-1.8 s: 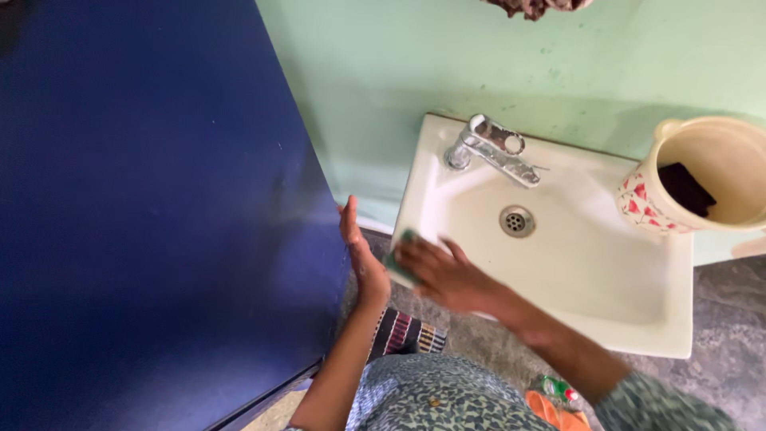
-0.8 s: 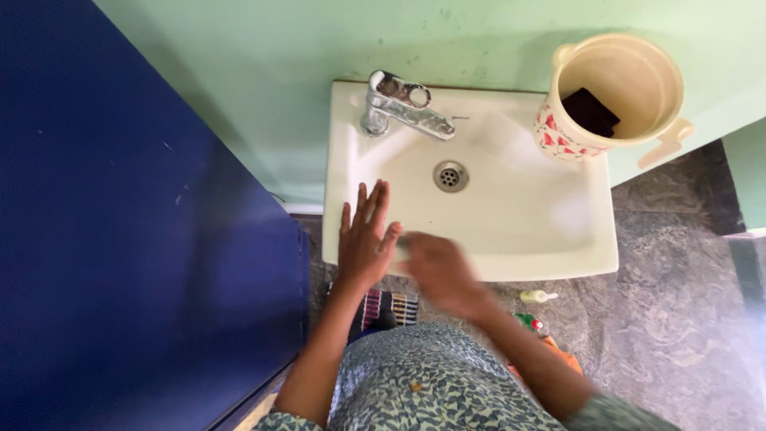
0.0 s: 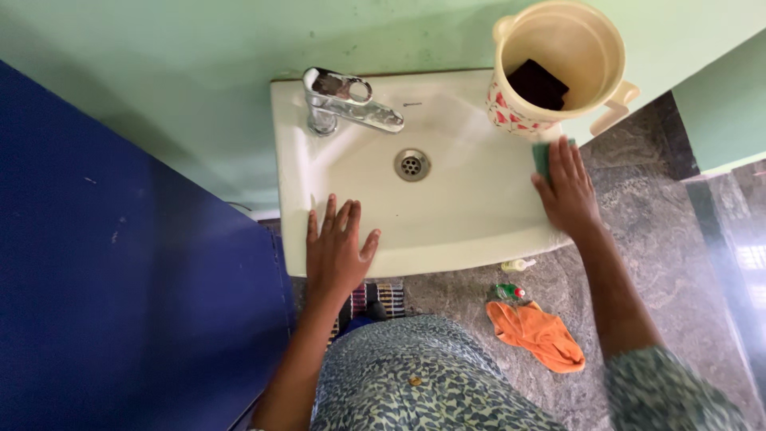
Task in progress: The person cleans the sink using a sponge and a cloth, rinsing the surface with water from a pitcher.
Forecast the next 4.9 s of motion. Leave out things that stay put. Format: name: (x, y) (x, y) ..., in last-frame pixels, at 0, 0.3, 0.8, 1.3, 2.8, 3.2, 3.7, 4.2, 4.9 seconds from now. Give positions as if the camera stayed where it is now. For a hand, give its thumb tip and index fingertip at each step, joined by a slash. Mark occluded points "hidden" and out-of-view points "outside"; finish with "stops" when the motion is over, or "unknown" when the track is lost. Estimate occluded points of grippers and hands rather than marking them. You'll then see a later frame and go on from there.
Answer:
green scrub sponge: (542, 160) (487, 232) (344, 228) (404, 239) (320, 187) (385, 199) (373, 161) (356, 222) (318, 181)
left hand: (377, 231)/(354, 203) (378, 229)/(354, 203) (327, 227)/(310, 185) (322, 219)/(267, 187) (322, 198)/(291, 179) (323, 198)/(292, 181) (323, 203)/(297, 185) (320, 201)/(296, 183) (312, 211)/(287, 182)
right hand: (536, 180)/(557, 145) (487, 242)/(496, 236) (357, 236)/(352, 218) (421, 251)/(404, 227) (331, 209)/(311, 196) (389, 201)/(383, 198) (366, 165)/(373, 153) (354, 224)/(359, 223) (318, 183)/(317, 174)

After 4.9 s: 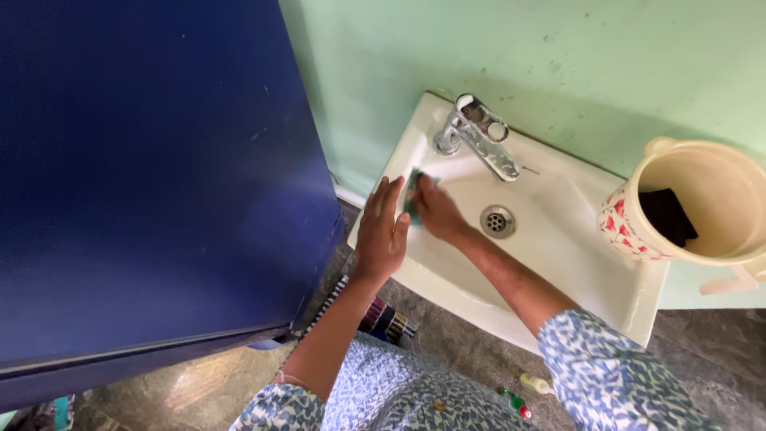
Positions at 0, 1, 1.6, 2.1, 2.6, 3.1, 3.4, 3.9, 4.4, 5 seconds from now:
green scrub sponge: (414, 194) (416, 181) (449, 179) (476, 167) (482, 169) (482, 175) (539, 171) (535, 181) (546, 186) (570, 208)
left hand: (405, 212)/(399, 178) (409, 215)/(397, 180) (409, 214)/(403, 191) (407, 214)/(404, 200) stops
right hand: (413, 195)/(416, 187) (414, 189)/(425, 179) (462, 176)/(461, 174) (514, 155)/(506, 153) (514, 168)/(505, 160) (507, 168)/(506, 161) (545, 184)/(539, 172) (549, 183)/(544, 173) (561, 194)/(560, 182) (587, 226)/(585, 211)

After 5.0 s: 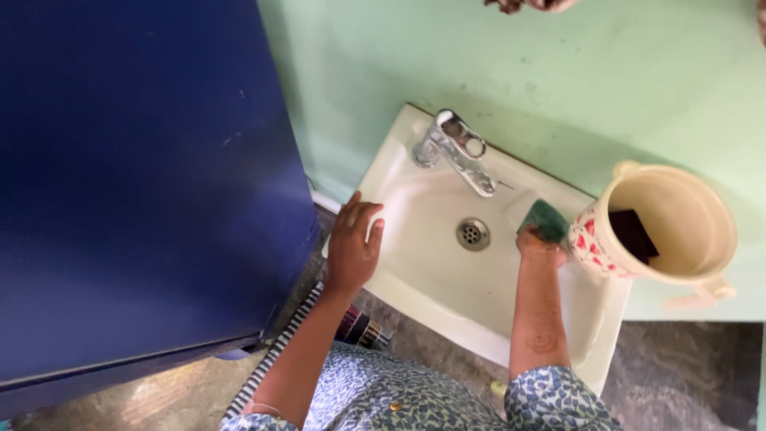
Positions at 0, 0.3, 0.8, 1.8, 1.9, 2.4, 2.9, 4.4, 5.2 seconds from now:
green scrub sponge: (545, 220) (525, 207) (433, 191) (417, 215) (431, 224) (408, 239) (423, 246) (427, 254) (414, 242)
left hand: (381, 220)/(379, 209) (382, 220)/(382, 211) (381, 220)/(381, 210) (380, 221)/(381, 209) (380, 219)/(381, 208) (388, 222)/(384, 211) (392, 224)/(386, 195) (396, 220)/(378, 188) (379, 219)/(376, 195)
right hand: (560, 239)/(558, 224) (530, 219)/(525, 209) (420, 217)/(420, 214) (417, 207)/(420, 207) (432, 217)/(433, 215) (407, 234)/(409, 233) (419, 243)/(428, 243) (416, 246)/(422, 241) (413, 236)/(419, 227)

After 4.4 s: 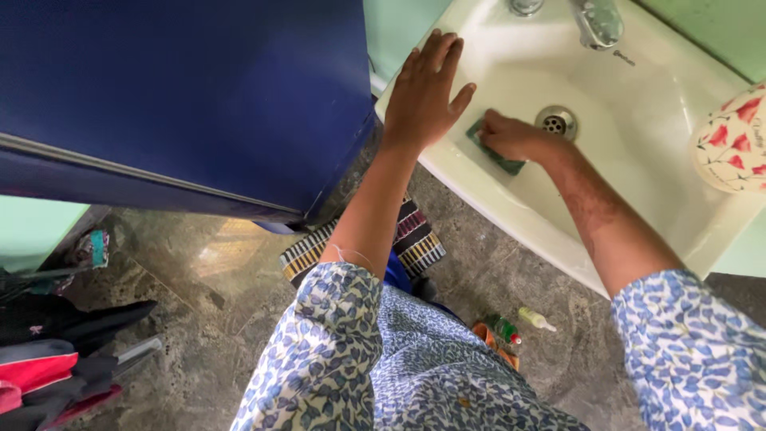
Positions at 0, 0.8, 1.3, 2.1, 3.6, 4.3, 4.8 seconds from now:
green scrub sponge: (491, 146) (477, 133) (511, 148) (522, 143) (448, 54) (403, 110) (526, 200)
left hand: (470, 85)/(455, 41) (450, 82)/(451, 50) (441, 81)/(454, 42) (439, 77)/(447, 38) (354, 55)/(384, 18) (352, 59)/(387, 33) (486, 116)/(492, 89)
right hand: (480, 134)/(487, 132) (477, 124)/(485, 117) (501, 133)/(514, 134) (505, 133)/(514, 126) (441, 85)/(435, 55) (403, 133)/(413, 84) (519, 214)/(533, 196)

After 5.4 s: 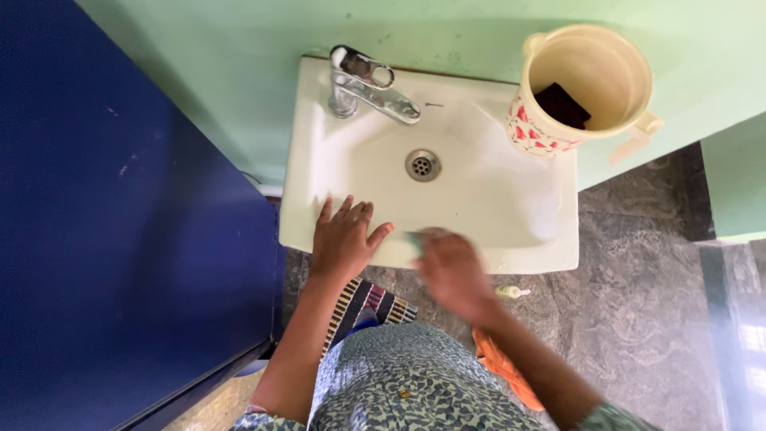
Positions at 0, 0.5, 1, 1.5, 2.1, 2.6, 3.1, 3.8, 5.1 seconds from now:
green scrub sponge: (418, 241) (469, 245) (444, 258) (559, 190) (485, 238) (464, 215) (349, 226) (331, 77) (361, 56)
left hand: (391, 223)/(368, 204) (388, 223)/(371, 210) (381, 225)/(370, 207) (428, 232)/(413, 205) (455, 248)/(436, 222) (405, 234)/(396, 214) (316, 184)/(314, 158) (313, 191)/(317, 167) (309, 81)/(303, 44)
right hand: (417, 261)/(415, 234) (468, 262)/(468, 240) (435, 286)/(438, 254) (549, 199)/(581, 172) (489, 250)/(489, 239) (471, 220)/(476, 212) (350, 241)/(347, 226) (326, 74)/(335, 44) (359, 75)/(369, 72)

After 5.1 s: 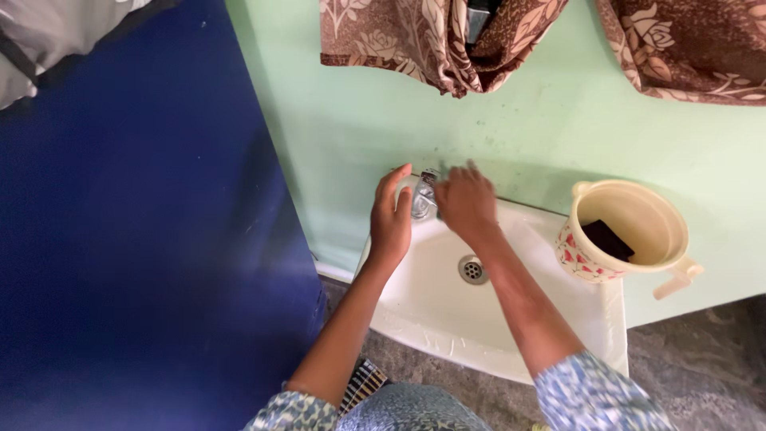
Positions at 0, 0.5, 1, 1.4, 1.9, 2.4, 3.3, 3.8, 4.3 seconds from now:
green scrub sponge: (443, 174) (433, 175) (423, 176) (435, 177) (452, 180) hidden hidden hidden hidden
left hand: (408, 190)/(408, 166) (400, 181)/(392, 166) (353, 190)/(349, 180) (383, 176)/(384, 164) (435, 149)/(420, 123) (478, 172)/(477, 150) (483, 178)/(469, 163) (482, 170)/(469, 164) (507, 191)/(489, 191)
right hand: (439, 187)/(446, 184) (433, 214)/(443, 173) (425, 196)/(430, 162) (405, 180)/(412, 151) (444, 189)/(446, 151) (475, 199)/(471, 193) (465, 208)/(463, 215) (468, 214)/(464, 212) (470, 212)/(464, 210)

